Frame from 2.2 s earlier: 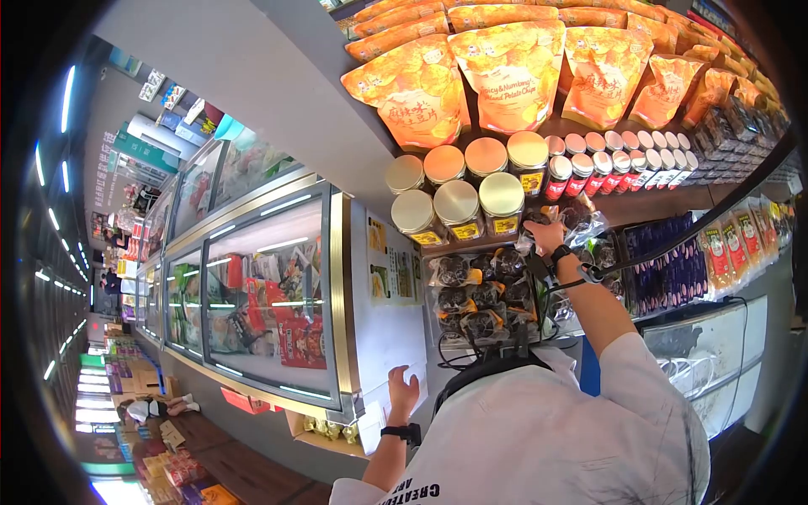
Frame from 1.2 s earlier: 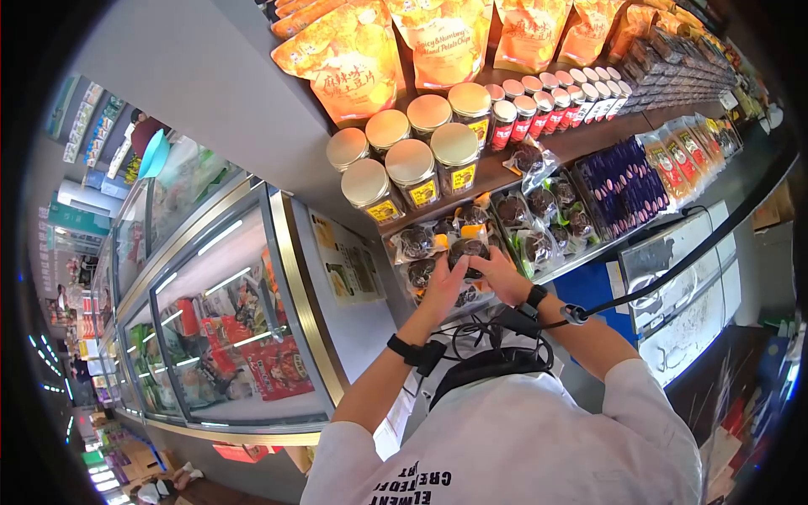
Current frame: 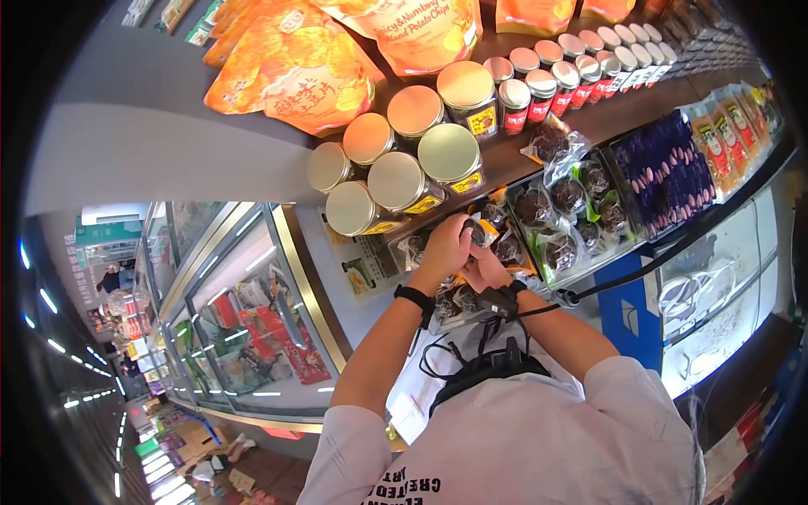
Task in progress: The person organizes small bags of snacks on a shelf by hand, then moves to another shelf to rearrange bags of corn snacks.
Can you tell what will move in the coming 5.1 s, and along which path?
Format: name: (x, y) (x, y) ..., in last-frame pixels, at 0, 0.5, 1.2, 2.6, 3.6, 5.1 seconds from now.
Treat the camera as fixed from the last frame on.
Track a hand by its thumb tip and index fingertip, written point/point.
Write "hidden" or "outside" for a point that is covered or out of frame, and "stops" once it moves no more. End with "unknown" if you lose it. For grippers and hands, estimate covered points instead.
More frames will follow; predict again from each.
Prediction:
clear snack bag with dark round contents and orange edge: (476, 234) (462, 227) stops
clear snack bag with dark round contents and orange edge: (552, 144) (552, 144) (552, 144) (543, 155) (416, 383) (457, 404)
left hand: (471, 231)/(467, 219) (448, 258)/(438, 225) (458, 249)/(455, 222) (415, 343)/(413, 329) (379, 395)/(387, 368) (460, 424)/(451, 397)
right hand: (467, 243)/(459, 240) (462, 228)/(460, 223) (453, 258)/(449, 251) (556, 133)/(557, 134) (421, 373)/(419, 369) (450, 434)/(446, 404)

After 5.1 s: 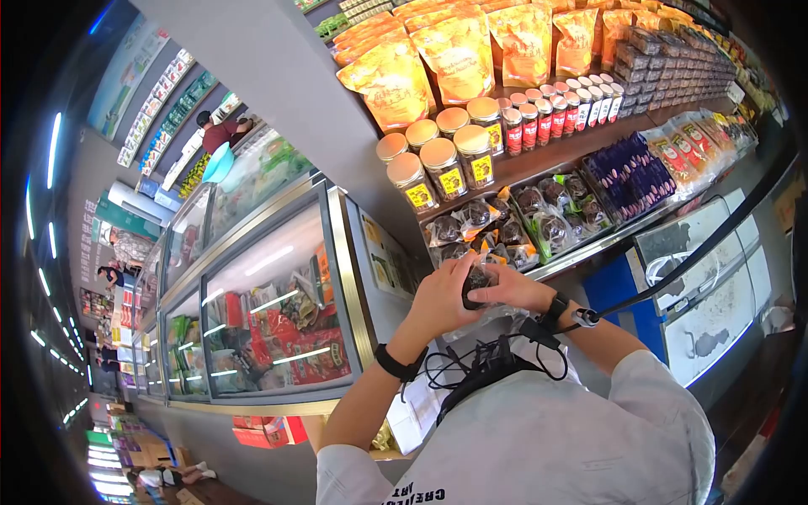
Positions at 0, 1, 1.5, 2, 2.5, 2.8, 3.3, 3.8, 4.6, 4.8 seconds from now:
clear snack bag with dark round contents and orange edge: (477, 284) (460, 243) (456, 249) (458, 248) (448, 251) (448, 251) (448, 251) (448, 251) (448, 251) hidden
left hand: (480, 309)/(475, 255) (458, 252)/(457, 224) (463, 258)/(451, 228) (466, 256)/(449, 228) (446, 287)/(426, 267) (449, 356)/(432, 344) (456, 406)/(442, 407) (490, 399)/(481, 401) (453, 258)/(453, 240) (456, 264)/(462, 231)
right hand: (474, 295)/(468, 284) (463, 252)/(464, 249) (465, 252)/(472, 248) (472, 248)/(477, 246) (568, 227)/(566, 226) (579, 256)/(585, 247) (541, 239)/(536, 215) (542, 232)/(534, 216) (537, 229)/(529, 212) (537, 228)/(529, 210)

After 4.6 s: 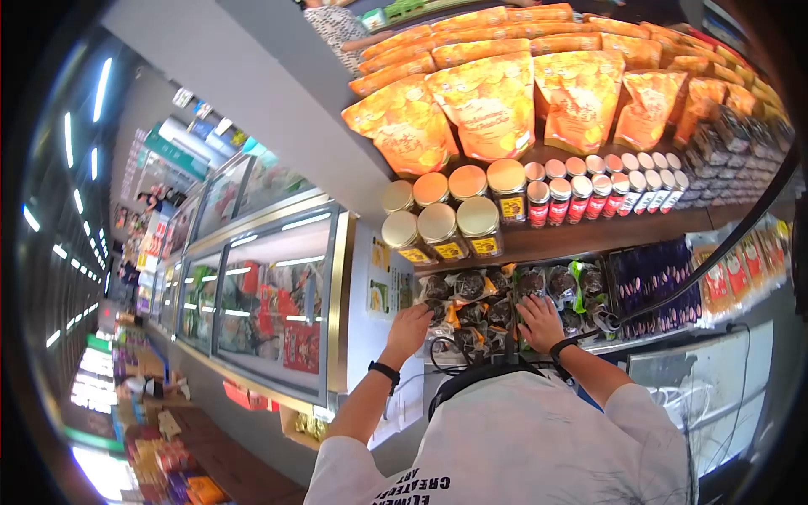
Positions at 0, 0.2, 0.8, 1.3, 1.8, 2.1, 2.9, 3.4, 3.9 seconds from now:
left hand: (425, 330)/(430, 313) (429, 333)/(443, 306) (426, 326)/(436, 300) (429, 328)/(429, 298) (422, 332)/(419, 295) (424, 326)/(423, 296) (424, 323)/(424, 299) (423, 327)/(426, 305) (393, 336)/(391, 320)
right hand: (521, 326)/(520, 305) (521, 325)/(521, 303) (444, 326)/(441, 295) (437, 322)/(422, 292) (446, 321)/(434, 290) (444, 324)/(435, 294) (440, 314)/(437, 296) (444, 323)/(436, 295) (459, 305)/(461, 284)

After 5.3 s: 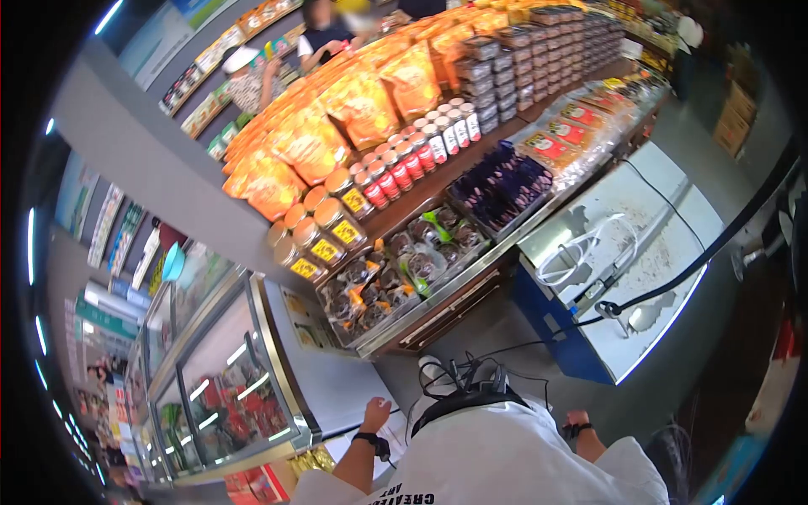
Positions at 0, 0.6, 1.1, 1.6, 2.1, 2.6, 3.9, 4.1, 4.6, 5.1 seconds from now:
left hand: (390, 403)/(383, 401) (392, 458)/(391, 461) (394, 458)/(393, 458) (401, 416)/(398, 415) (450, 265)/(447, 257) (494, 204)/(500, 192) (508, 207)/(510, 204) (497, 216)/(499, 213) (496, 205)/(497, 208) (490, 227)/(504, 212)
right hand: (563, 414)/(568, 412) (550, 392)/(551, 388) (560, 383)/(562, 378) (591, 321)/(604, 306) (594, 316)/(607, 299) (597, 315)/(612, 301) (602, 334)/(618, 340) stops

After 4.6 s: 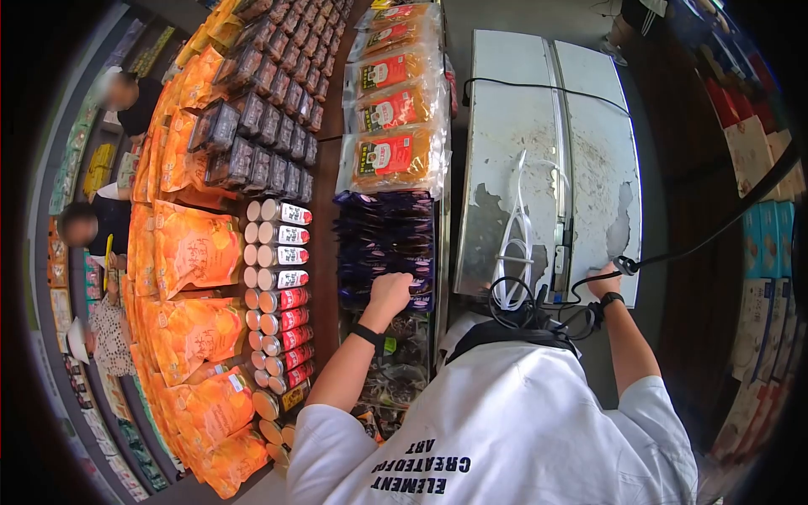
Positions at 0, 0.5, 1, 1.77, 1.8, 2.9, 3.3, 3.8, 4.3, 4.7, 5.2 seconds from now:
left hand: (404, 286)/(406, 285) (423, 317)/(418, 283) (417, 319)/(415, 289) (414, 303)/(409, 289) (414, 305)/(410, 288) (421, 315)/(416, 312) (415, 308)/(413, 307) (397, 308)/(400, 306) (391, 306)/(394, 304) (407, 295)/(401, 279) (406, 297)/(408, 294)

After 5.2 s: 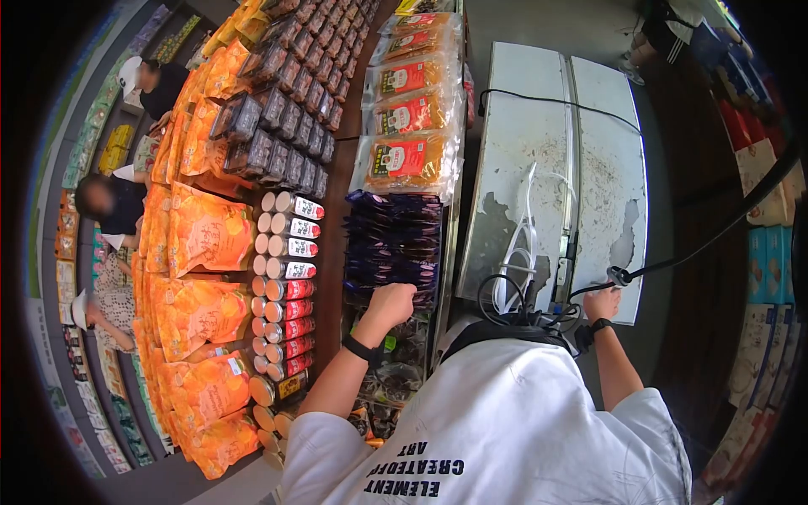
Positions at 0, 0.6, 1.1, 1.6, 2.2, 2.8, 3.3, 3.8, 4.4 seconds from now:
left hand: (409, 296)/(411, 293) (410, 298)/(413, 297) (390, 293)/(389, 283) (373, 284)/(352, 265) (407, 283)/(397, 260) (430, 264)/(416, 235) (463, 293)/(447, 268) (573, 362)/(564, 338) (623, 325)/(614, 310)
right hand: (590, 296)/(612, 278) (591, 294)/(612, 278) (591, 295)/(612, 277) (592, 293)/(610, 275) (586, 294)/(603, 273) (616, 332)/(641, 316) (616, 397)/(633, 397) (620, 426)/(627, 426) (688, 402)/(693, 397)

